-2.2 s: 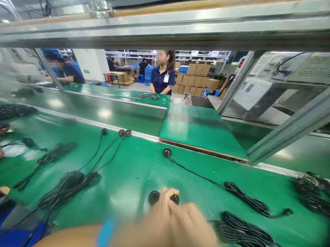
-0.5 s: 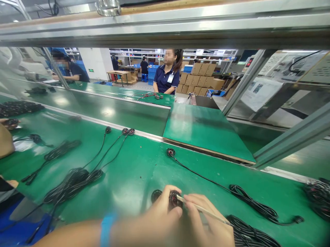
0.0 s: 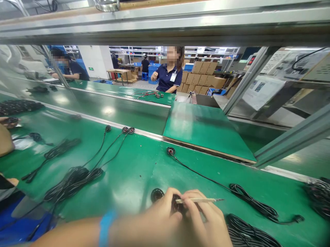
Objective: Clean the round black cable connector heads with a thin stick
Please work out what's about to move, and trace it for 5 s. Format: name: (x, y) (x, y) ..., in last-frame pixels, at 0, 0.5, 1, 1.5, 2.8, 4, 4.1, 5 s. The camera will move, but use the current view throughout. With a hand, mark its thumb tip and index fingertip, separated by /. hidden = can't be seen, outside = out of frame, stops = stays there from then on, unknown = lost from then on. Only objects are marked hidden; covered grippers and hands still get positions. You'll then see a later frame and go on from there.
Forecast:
thin wooden stick: (199, 200) (211, 201) (200, 205) (207, 206) (205, 222) (203, 205) (201, 199) (198, 199)
right hand: (188, 202)/(183, 203) (195, 202)/(190, 200) (188, 206)/(182, 204) (192, 204)/(184, 203) (187, 219)/(184, 225) (189, 204)/(183, 200) (190, 200)/(185, 197) (189, 201)/(184, 199)

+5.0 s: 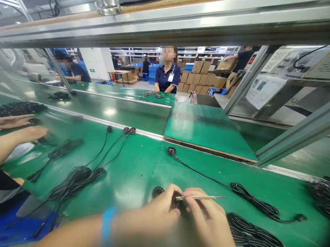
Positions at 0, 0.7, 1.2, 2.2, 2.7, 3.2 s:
thin wooden stick: (199, 198) (204, 212) (207, 215) (209, 217) (196, 204) (197, 201)
black cable with round connector head: (176, 200) (174, 194) (174, 194) (173, 192) (176, 199) (176, 199)
left hand: (183, 213)/(185, 201) (180, 207)/(181, 190) (179, 209)/(179, 188) (181, 205)/(180, 186) (184, 214)/(184, 199) (181, 216)/(183, 199)
right hand: (190, 199)/(184, 198) (191, 205)/(187, 200) (193, 207)/(191, 204) (194, 201)/(191, 202) (186, 201)/(182, 201) (187, 200)/(182, 201)

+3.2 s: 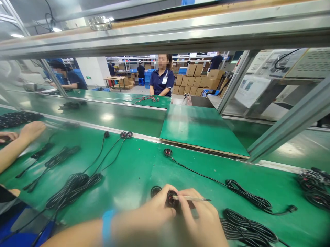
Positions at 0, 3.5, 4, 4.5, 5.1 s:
thin wooden stick: (192, 198) (188, 202) hidden hidden (191, 189)
black cable with round connector head: (172, 199) (171, 197) (174, 187) hidden hidden
left hand: (178, 215)/(179, 199) (176, 201)/(176, 194) (179, 197)/(176, 178) (157, 165)/(160, 160) (172, 158)/(173, 150)
right hand: (182, 198)/(178, 200) (183, 201)/(183, 209) unknown

